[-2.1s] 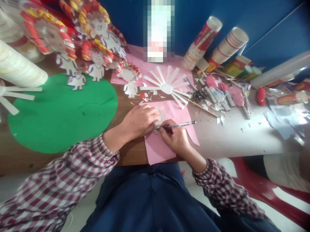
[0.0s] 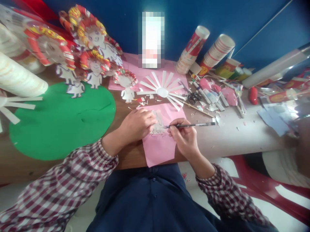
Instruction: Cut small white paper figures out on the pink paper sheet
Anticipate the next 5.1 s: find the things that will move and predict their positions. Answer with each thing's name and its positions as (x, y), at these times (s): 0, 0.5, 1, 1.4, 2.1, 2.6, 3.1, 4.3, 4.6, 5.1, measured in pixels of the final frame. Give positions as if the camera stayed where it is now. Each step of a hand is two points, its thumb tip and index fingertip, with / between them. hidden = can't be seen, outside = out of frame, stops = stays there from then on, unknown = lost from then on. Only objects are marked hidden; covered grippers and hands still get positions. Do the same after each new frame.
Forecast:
black and clear pen: (188, 126) (181, 131) (176, 135) (175, 136) (175, 136) (177, 136) (178, 135) (179, 136) (162, 148) (161, 146)
right hand: (170, 126)/(170, 126) (166, 132)/(166, 131) (161, 134)/(161, 134) (159, 135)/(160, 135) (160, 134)/(160, 135) (162, 134)/(162, 134) (163, 133)/(164, 134) (165, 132)/(163, 131) (162, 136)/(156, 136) (161, 135)/(156, 132)

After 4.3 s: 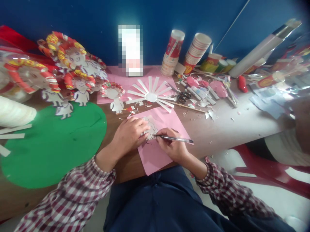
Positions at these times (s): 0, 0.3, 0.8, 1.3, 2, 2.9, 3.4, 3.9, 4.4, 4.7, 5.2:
black and clear pen: (172, 139) (159, 153) (158, 151) (175, 135) (171, 137) (171, 137) (173, 135) (191, 138) (195, 144) (159, 124) (156, 124)
right hand: (158, 137)/(156, 136) (157, 141)/(152, 142) (156, 141)/(151, 138) (160, 135)/(157, 135) (157, 137)/(156, 138) (156, 138)/(156, 138) (158, 137)/(158, 138) (178, 130)/(173, 127) (183, 137)/(179, 136) (157, 125)/(153, 123) (156, 125)/(149, 122)

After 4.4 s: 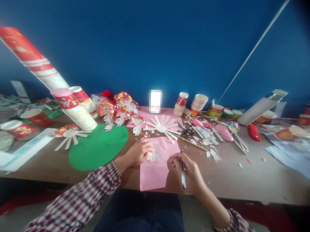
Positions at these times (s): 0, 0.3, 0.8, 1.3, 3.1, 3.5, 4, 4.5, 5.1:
black and clear pen: (183, 169) (161, 148) stops
left hand: (148, 152)/(154, 152) (148, 154)/(153, 153) (149, 156)/(156, 152) (150, 158)/(156, 150) (132, 224)/(127, 228) (163, 192)/(159, 192) (153, 143)/(154, 143) (152, 148)/(155, 150) (152, 149)/(156, 151)
right hand: (173, 160)/(171, 160) (159, 149)/(156, 146) (160, 149)/(155, 146) (159, 149)/(155, 146) stops

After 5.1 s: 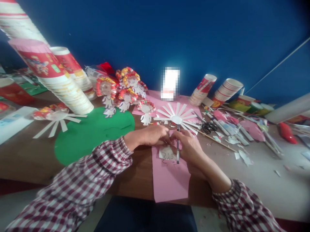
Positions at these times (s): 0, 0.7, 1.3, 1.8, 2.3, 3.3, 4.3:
black and clear pen: (178, 144) (178, 145) (178, 145) (178, 144) (178, 145) (193, 146) (186, 150)
right hand: (172, 146)/(172, 141) (172, 146)/(171, 141) (172, 146)/(171, 141) (172, 146)/(171, 140) (171, 146)/(171, 141) (184, 138)/(177, 133) (168, 151)/(170, 152)

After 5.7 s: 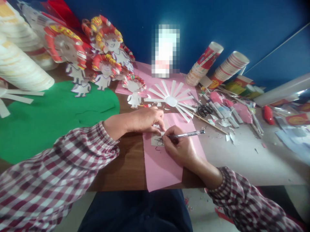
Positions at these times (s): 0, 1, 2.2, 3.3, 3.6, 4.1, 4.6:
black and clear pen: (182, 135) (185, 134) (196, 153) (182, 139) stops
right hand: (163, 137)/(165, 139) (166, 135)/(169, 138) (174, 151)/(175, 155) (164, 137)/(163, 135) stops

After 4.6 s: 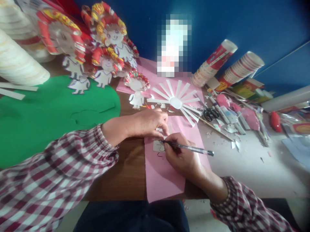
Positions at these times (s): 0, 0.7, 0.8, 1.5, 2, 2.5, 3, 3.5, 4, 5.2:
black and clear pen: (187, 148) (186, 148) (186, 148) (186, 149) (187, 144) (186, 144) (186, 141) stops

